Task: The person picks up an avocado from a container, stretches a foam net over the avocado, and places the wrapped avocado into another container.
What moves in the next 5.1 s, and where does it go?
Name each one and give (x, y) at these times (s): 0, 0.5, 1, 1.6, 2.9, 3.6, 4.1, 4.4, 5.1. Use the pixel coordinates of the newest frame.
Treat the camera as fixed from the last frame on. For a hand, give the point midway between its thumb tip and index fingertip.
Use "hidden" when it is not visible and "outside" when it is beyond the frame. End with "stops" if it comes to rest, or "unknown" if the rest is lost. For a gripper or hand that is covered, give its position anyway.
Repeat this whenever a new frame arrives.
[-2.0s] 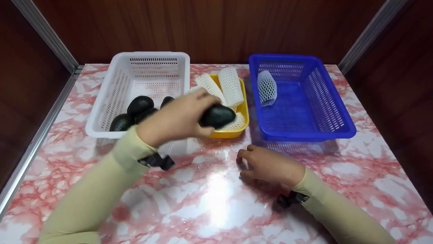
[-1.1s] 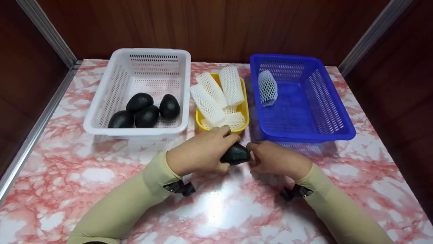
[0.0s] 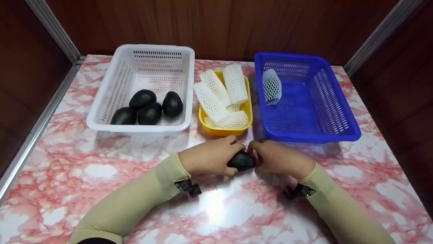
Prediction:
white foam net sleeve: (211, 102) (211, 102) (211, 102) (208, 95) (227, 129) (209, 159) (207, 165) stops
left hand: (243, 160) (243, 156) (238, 133) (225, 111) (217, 123) (206, 164) (213, 155) (211, 158) (215, 157)

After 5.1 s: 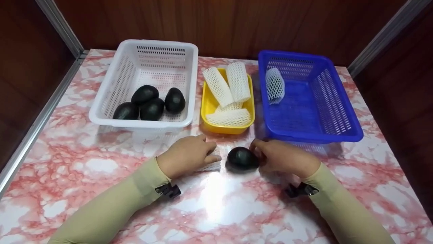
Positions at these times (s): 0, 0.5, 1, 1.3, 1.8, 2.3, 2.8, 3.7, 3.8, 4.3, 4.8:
dark green avocado: (242, 159) (242, 159) (242, 159) (242, 159) (242, 159) (242, 159) (239, 155) (226, 151) stops
white foam net sleeve: (210, 163) (210, 161) (210, 162) (214, 153) (216, 154) (216, 153) (216, 153) (213, 152) (213, 152) (215, 151) (218, 152)
left hand: (216, 155) (213, 147) (215, 151) (217, 151) (220, 152) (220, 151) (220, 150) (222, 151) (225, 149) (219, 150) (228, 148)
right hand: (260, 161) (260, 160) (259, 160) (260, 161) (263, 163) (243, 157) (240, 154) (230, 147) (230, 147) (230, 147) (232, 144)

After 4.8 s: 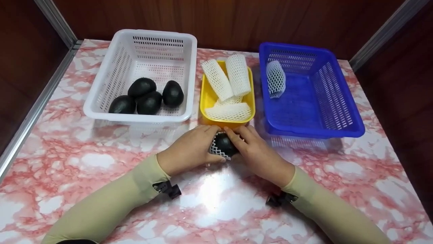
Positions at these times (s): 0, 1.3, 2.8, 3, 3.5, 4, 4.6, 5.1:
dark green avocado: (226, 144) (223, 144) (221, 145) (223, 146) (223, 150) (224, 150) (228, 155) (235, 149)
white foam net sleeve: (217, 147) (217, 145) (220, 145) (223, 146) (226, 150) (227, 150) (227, 156) (229, 152)
left hand: (227, 143) (224, 147) (225, 148) (230, 148) (232, 150) (233, 148) (235, 155) (229, 129)
right hand: (232, 139) (234, 139) (237, 140) (239, 141) (236, 144) (239, 140) (222, 163) (234, 157)

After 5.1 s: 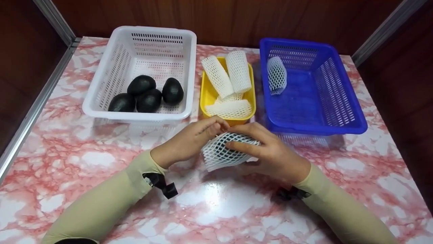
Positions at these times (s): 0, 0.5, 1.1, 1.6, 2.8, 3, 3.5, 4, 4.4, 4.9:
dark green avocado: (235, 147) (270, 113) (283, 91) (277, 101) (295, 76) (311, 49) (307, 68) (296, 76) stops
white foam net sleeve: (229, 150) (267, 112) (284, 90) (276, 99) (288, 74) (306, 48) (305, 66) (295, 75) (296, 77) (297, 78)
left hand: (230, 127) (230, 149) (229, 158) (228, 158) (227, 161) stops
right hand: (235, 155) (270, 113) (293, 88) (284, 95) (295, 75) (310, 48) (308, 63) (299, 71) (305, 71) (300, 53)

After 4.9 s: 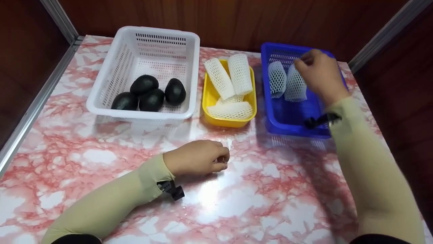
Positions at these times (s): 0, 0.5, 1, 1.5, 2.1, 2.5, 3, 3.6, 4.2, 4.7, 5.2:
dark green avocado: (144, 85) (144, 85) (144, 85) (144, 85) (144, 85) (145, 85) (146, 85) (145, 84) (146, 77) (176, 68) (229, 129)
left hand: (228, 163) (228, 163) (229, 164) (228, 166) (232, 150) (204, 90) (158, 77) (156, 85) (158, 77) (189, 68) (239, 129)
right hand: (301, 58) (257, 116) (240, 163) (237, 166) (237, 166) (238, 168) (238, 167) (237, 166) (237, 166) (242, 161) (247, 158)

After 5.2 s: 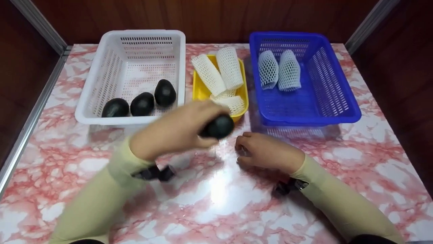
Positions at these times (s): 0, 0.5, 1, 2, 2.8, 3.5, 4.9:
dark green avocado: (218, 127) (233, 151) (234, 155) (237, 154) (235, 151) stops
left hand: (228, 126) (243, 151) (243, 154) (246, 153) (246, 147) (246, 88) (236, 60)
right hand: (243, 153) (253, 148) (253, 147) (255, 147) (253, 148) stops

